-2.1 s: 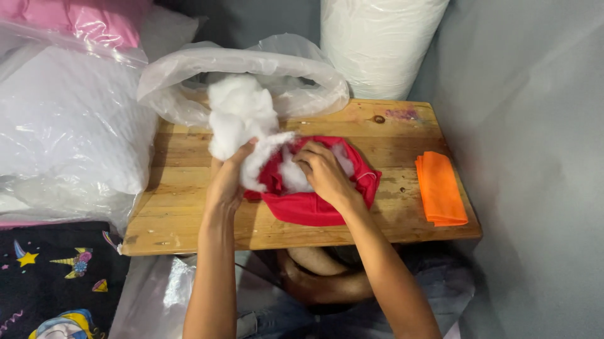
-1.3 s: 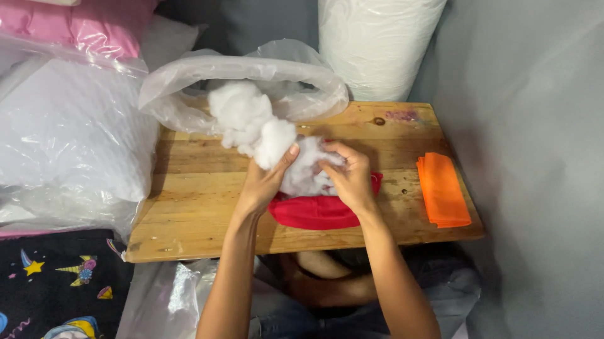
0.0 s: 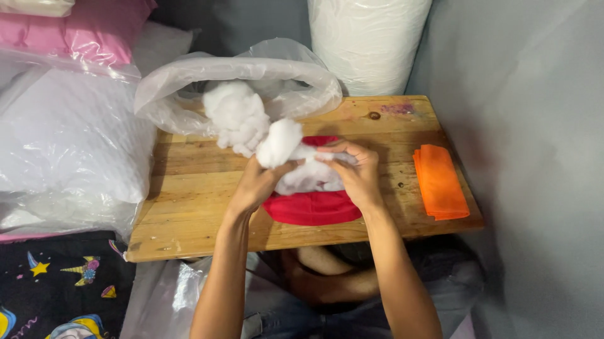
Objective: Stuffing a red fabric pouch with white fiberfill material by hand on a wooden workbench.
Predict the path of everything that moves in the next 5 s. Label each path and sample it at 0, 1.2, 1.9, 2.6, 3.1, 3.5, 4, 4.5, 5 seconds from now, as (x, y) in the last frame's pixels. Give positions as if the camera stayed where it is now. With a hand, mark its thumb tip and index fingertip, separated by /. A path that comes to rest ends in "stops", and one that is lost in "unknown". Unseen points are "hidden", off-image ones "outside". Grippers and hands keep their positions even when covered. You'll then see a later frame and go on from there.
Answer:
red fabric pouch: (313, 193) (304, 188) (307, 188) (308, 191) (308, 191) (312, 188) (311, 179) stops
white fiberfill clump: (281, 144) (187, 149) (211, 150) (262, 140) (237, 137) (249, 158) (248, 161) (239, 166) (237, 170)
left hand: (305, 164)/(293, 143) (230, 148)/(219, 135) (250, 148)/(237, 135) (277, 147)/(274, 138) (262, 145)/(252, 136) (266, 172)/(246, 164) (262, 175)/(250, 168) (263, 181)/(252, 182) (272, 184)/(257, 178)
right hand: (315, 159)/(317, 151) (300, 178)/(294, 172) (301, 174)/(296, 169) (313, 162)/(317, 147) (348, 157)/(360, 140) (304, 173)/(306, 163) (285, 206)/(277, 206) (278, 204)/(273, 197) (284, 201)/(276, 191)

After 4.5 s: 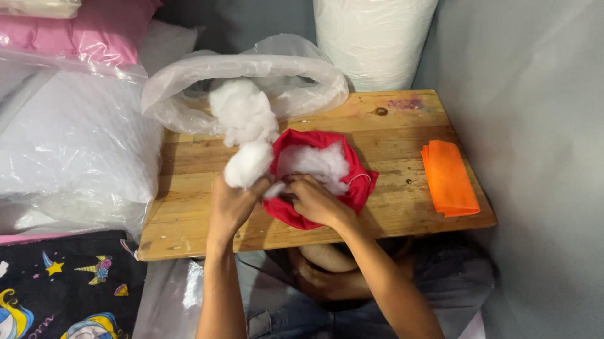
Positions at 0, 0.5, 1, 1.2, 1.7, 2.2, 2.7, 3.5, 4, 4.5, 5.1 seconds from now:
red fabric pouch: (319, 179) (320, 181) (296, 186) (299, 180) (306, 181) (315, 179) (317, 182) (332, 178) (347, 182) (341, 180) (344, 177)
white fiberfill clump: (248, 165) (246, 169) (334, 168) (343, 166) (318, 172) (240, 156) (234, 155) (247, 150) (260, 148) (279, 147) (269, 146)
left hand: (272, 180)/(261, 181) (281, 182)/(266, 176) (326, 182)/(323, 165) (331, 185)/(328, 177) (312, 177)/(312, 167) (255, 173)/(234, 163) (252, 170)/(233, 159) (266, 169)/(250, 161) (278, 162)/(258, 148) (287, 165)/(271, 147) (282, 162)/(265, 145)
right hand: (287, 202)/(281, 195) (292, 199)/(283, 189) (348, 182)/(354, 169) (363, 162)/(364, 153) (368, 145)/(374, 139) (375, 148)/(376, 143) (305, 186)/(297, 189) (378, 211)/(363, 152) (408, 188)/(392, 171) (365, 192)/(353, 161) (391, 185)/(370, 156)

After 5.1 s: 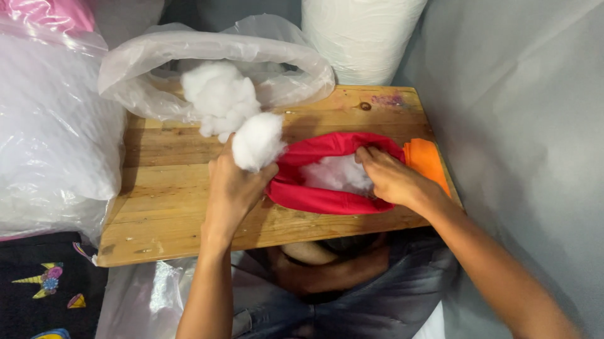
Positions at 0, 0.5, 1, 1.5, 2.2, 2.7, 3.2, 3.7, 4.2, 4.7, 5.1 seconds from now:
red fabric pouch: (333, 174) (328, 173) (333, 176) (335, 183) (333, 180) (335, 187) (335, 187) (335, 187) (335, 187) (328, 184) (336, 190)
white fiberfill clump: (259, 142) (258, 144) (262, 146) (265, 150) (262, 155) (304, 151) (325, 156) (290, 142) (293, 142) (292, 148) (324, 159)
left hand: (274, 161)/(254, 141) (273, 164)/(253, 144) (274, 166)/(256, 144) (276, 168)/(258, 150) (269, 184)/(254, 165) (308, 169)/(297, 189) (318, 160)/(318, 155) (277, 142)/(278, 136) (282, 141)/(284, 137) (281, 146)/(281, 141) (328, 160)/(321, 146)
right hand: (378, 182)/(358, 153) (335, 180)/(337, 188) (340, 197)/(323, 177) (342, 201)/(331, 175) (356, 197)/(336, 169) (334, 187)/(346, 131) (344, 151)/(344, 143) (404, 144)/(410, 131) (314, 174)/(318, 165) (312, 190)/(309, 185) (327, 166)/(332, 146)

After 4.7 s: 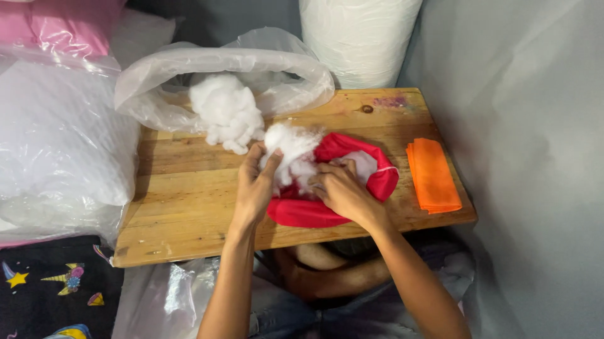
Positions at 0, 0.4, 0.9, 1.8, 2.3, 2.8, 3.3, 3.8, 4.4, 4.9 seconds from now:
white fiberfill clump: (291, 151) (321, 160) (324, 161) (303, 148) (289, 143) (276, 133) (278, 132) (317, 156) (336, 156) (334, 153)
left hand: (279, 149)/(280, 144) (324, 161)/(318, 147) (305, 162)/(304, 154) (300, 147)/(300, 142) (284, 142)/(288, 152) (271, 139)/(283, 139) (275, 129)/(287, 133) (313, 157)/(332, 172) (324, 174)/(318, 193) (316, 159)/(314, 159)
right hand: (313, 191)/(310, 187) (325, 167)/(329, 148) (340, 161)/(342, 149) (343, 155)/(340, 145) (331, 168)/(331, 157) (372, 156)/(374, 145) (374, 178)/(375, 186) (333, 166)/(332, 154) (353, 160)/(345, 144) (317, 161)/(321, 150)

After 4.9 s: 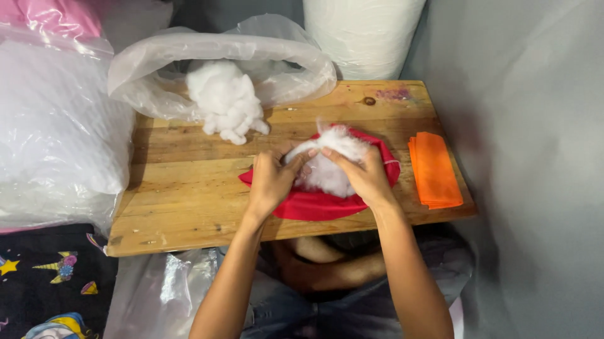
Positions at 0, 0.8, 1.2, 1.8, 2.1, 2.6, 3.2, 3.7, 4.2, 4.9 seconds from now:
red fabric pouch: (326, 181) (327, 185) (328, 183) (335, 172) (335, 170) (338, 169) (334, 167) (338, 169) (329, 170) (323, 167)
white fiberfill clump: (332, 146) (333, 147) (319, 160) (303, 156) (300, 154) (307, 155) (300, 152) (307, 167) (310, 173) (307, 168)
left hand: (314, 151)/(311, 152) (286, 151)/(277, 148) (291, 165)/(290, 166) (282, 139)/(284, 147) (283, 140)/(285, 149) (297, 134)/(293, 155) (288, 133)/(288, 148) (294, 145)/(294, 161) (279, 182)/(295, 140) (270, 174)/(287, 123)
right hand: (315, 154)/(319, 142) (342, 142)/(345, 126) (333, 148)/(336, 133) (317, 171)/(320, 152) (313, 173)/(313, 166) (309, 161)/(317, 161) (320, 197)/(317, 197) (311, 166)/(310, 150) (332, 175)/(315, 152) (314, 185)/(312, 161)

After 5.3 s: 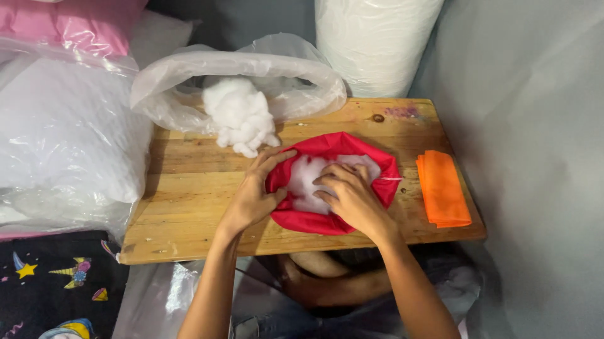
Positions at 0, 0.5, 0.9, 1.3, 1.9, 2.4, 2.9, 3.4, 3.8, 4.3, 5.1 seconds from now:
small white fiberfill tuft: hidden hidden hidden hidden (286, 113) (324, 103) (387, 129) (446, 127) (396, 145) (343, 153) (338, 177)
left hand: (282, 193)/(299, 151) (253, 151)/(252, 160) (219, 103)/(221, 108) (236, 111)/(237, 88) (242, 119)/(246, 110) (268, 140)/(273, 109) (304, 191)/(309, 188) (301, 193)/(308, 188) (312, 184)/(313, 169) (312, 171)/(317, 162) (303, 159)/(294, 143)
right hand: (316, 194)/(318, 189) (332, 268)/(356, 285) (340, 260)/(322, 298) (252, 126)/(256, 86) (275, 116)/(281, 98) (308, 104)/(326, 83) (387, 116)/(404, 109) (456, 113)/(468, 111) (407, 130)/(417, 121) (342, 149)/(352, 140) (331, 194)/(333, 169)

